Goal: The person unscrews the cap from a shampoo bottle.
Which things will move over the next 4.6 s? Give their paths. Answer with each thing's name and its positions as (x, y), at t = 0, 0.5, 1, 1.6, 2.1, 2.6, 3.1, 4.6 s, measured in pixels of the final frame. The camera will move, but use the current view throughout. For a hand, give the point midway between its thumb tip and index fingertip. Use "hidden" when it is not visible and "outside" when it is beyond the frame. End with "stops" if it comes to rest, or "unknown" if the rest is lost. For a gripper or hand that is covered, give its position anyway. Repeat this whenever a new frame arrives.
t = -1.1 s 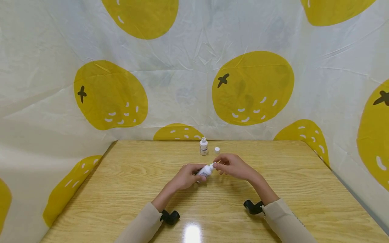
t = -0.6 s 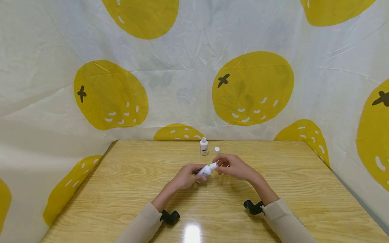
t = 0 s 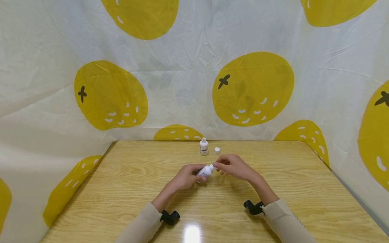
small white shampoo bottle: (205, 173) (205, 173) (204, 172) (199, 168) (180, 158) (171, 149) stops
white bottle cap: (213, 166) (214, 166) (217, 164) (217, 165) (217, 165) (216, 167) (216, 168) (197, 157)
left hand: (212, 174) (212, 174) (212, 174) (205, 168) (185, 157) (175, 148) stops
right hand: (218, 167) (219, 168) (221, 166) (221, 166) (221, 167) (220, 168) (220, 168) (199, 157)

